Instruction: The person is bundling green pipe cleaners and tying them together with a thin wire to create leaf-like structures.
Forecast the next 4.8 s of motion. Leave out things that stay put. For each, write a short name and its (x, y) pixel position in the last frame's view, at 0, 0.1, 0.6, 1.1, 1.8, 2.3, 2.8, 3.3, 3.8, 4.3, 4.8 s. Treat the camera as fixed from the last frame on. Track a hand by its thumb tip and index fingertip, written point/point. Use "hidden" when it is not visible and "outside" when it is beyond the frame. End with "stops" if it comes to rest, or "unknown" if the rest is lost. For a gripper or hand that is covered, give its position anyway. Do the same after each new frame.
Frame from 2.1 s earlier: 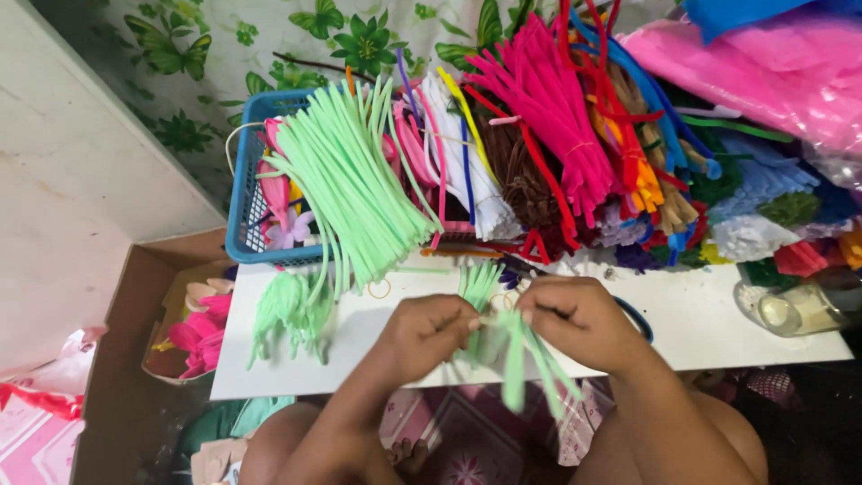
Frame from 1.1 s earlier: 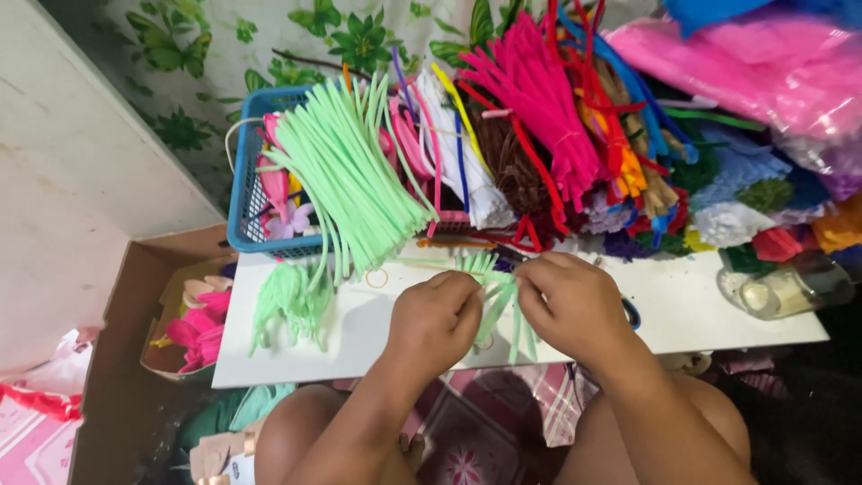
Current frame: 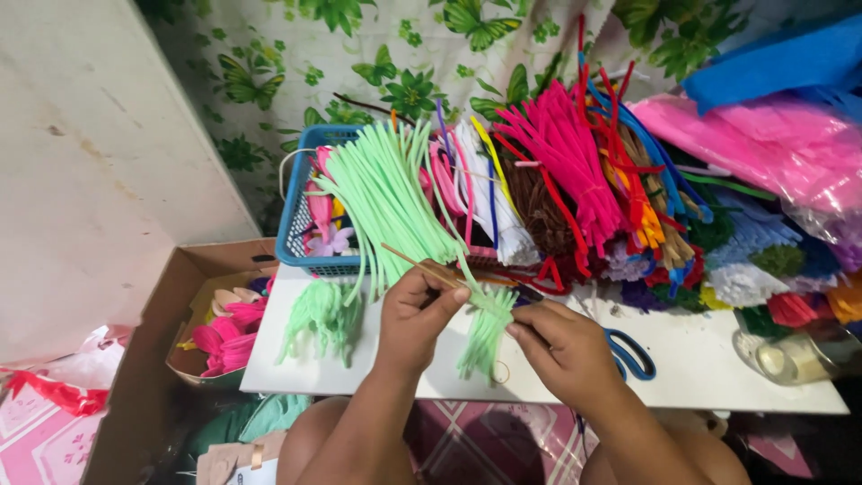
green pipe cleaner leaf: (493, 310) (492, 305) (490, 287) (497, 313) (459, 282) (486, 309) (489, 327) (452, 289) (487, 314) (506, 316) (528, 313)
thin brown wire stick: (424, 267) (420, 267) (427, 268) (433, 287) hidden hidden hidden hidden hidden hidden hidden
left hand: (463, 295)/(455, 294) (461, 292)/(454, 290) (479, 296)/(473, 298) (495, 323)/(493, 316) (452, 284)/(450, 274) (475, 309)/(475, 302) (470, 323)/(474, 317) (416, 284)/(419, 278) (469, 315)/(474, 298) (483, 319)/(480, 315) (439, 305)/(436, 299)
right hand: (513, 332)/(513, 320) (519, 325)/(516, 313) (504, 306)/(499, 297) (513, 332)/(513, 324) (508, 311)/(505, 290) (491, 318)/(501, 335) (510, 322)/(491, 297) (546, 314)/(543, 322) (505, 319)/(496, 310) (528, 311)/(520, 305) (547, 304)/(546, 300)

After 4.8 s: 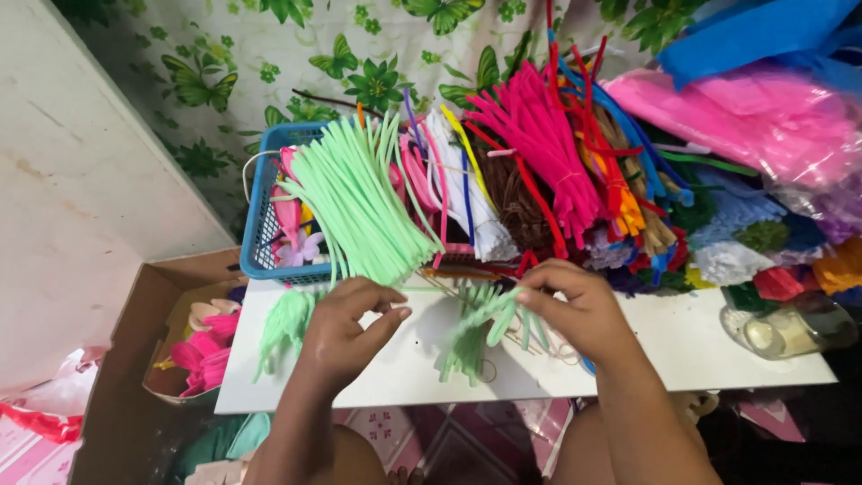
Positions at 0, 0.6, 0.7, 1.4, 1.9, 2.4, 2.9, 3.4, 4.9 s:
green pipe cleaner leaf: (501, 310) (463, 300) (461, 300) (468, 310) (481, 317) (487, 315) (466, 346) (469, 337) (450, 398)
left hand: (404, 313)/(401, 306) (447, 321)/(434, 331) (445, 316)/(431, 328) (458, 312)/(456, 289) (487, 297)/(483, 305) (489, 313)/(501, 290) (436, 332)/(434, 335) (459, 345)/(447, 350) (466, 363)/(464, 374)
right hand: (519, 299)/(519, 295) (478, 318)/(474, 313) (472, 324)/(471, 325) (441, 350)/(436, 366) (457, 351)/(457, 365) (468, 354)/(467, 375) (470, 333)/(483, 331) (490, 334)/(491, 333) (491, 382)/(481, 362)

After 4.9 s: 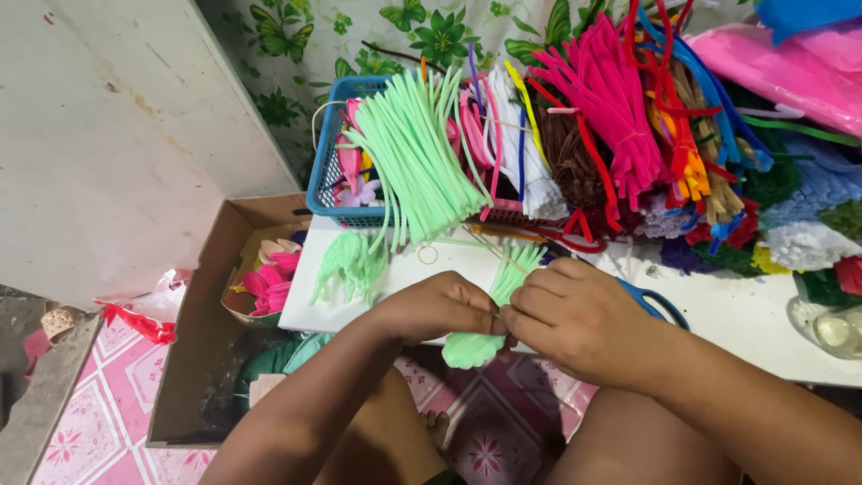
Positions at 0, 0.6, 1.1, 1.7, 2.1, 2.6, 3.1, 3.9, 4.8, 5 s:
green pipe cleaner leaf: (473, 346) (476, 342) (495, 346) (514, 311) (519, 315) (510, 296) (496, 294) (458, 252) (471, 312) (472, 318)
left hand: (493, 323)/(490, 332) (507, 322)/(509, 326) (513, 324)/(509, 328) (501, 327)/(490, 330) (505, 330)/(499, 332) (495, 305)/(499, 306) (491, 289)/(488, 303) (474, 274)/(475, 267) (488, 303)/(485, 310) (488, 306)/(486, 313)
right hand: (511, 330)/(506, 315) (537, 309)/(540, 301) (507, 337)/(507, 327) (539, 344)/(540, 335) (521, 297)/(524, 298) (508, 279)/(513, 279) (491, 274)/(512, 272) (471, 300)/(481, 302) (498, 281)/(486, 275) (497, 293)/(484, 286)

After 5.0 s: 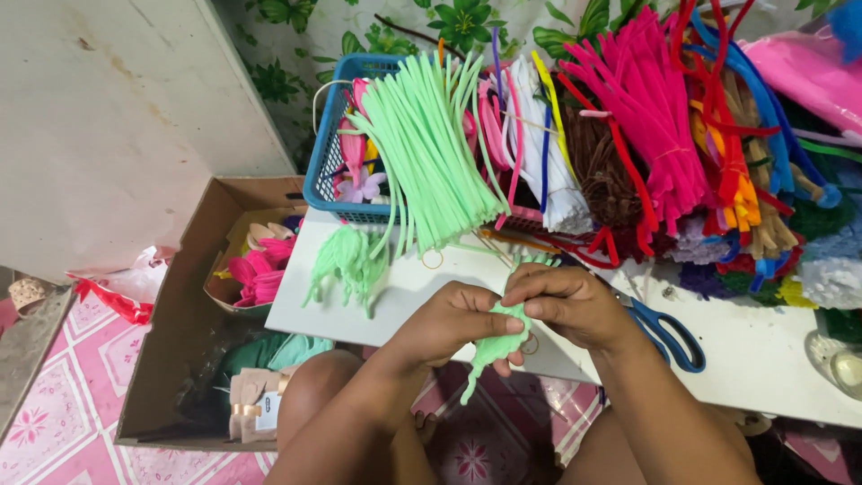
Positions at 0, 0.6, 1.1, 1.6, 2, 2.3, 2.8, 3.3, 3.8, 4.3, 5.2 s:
green pipe cleaner leaf: (498, 337) (504, 319) (345, 236) (358, 237) hidden hidden hidden hidden hidden hidden hidden
long green pipe cleaner: hidden hidden hidden hidden hidden hidden (481, 226) (556, 225) (560, 257) (570, 205) (514, 162)
left hand: (518, 326)/(514, 331) (510, 311)/(497, 322) (338, 249)/(329, 233) (348, 244)/(339, 236) (386, 232)/(384, 226) (402, 251)/(401, 246) (447, 255)/(440, 226) (481, 230)/(493, 217) (490, 258)/(499, 249) (417, 227)/(423, 213) (537, 263)/(529, 263)
right hand: (528, 310)/(512, 301) (529, 300)/(518, 288) (519, 256)/(507, 245) (464, 201)/(470, 205) (464, 203)/(467, 189) (477, 206)/(468, 193) (521, 213)/(520, 198) (674, 284)/(668, 270) (635, 277)/(624, 259) (720, 249)/(721, 229) (542, 273)/(543, 269)

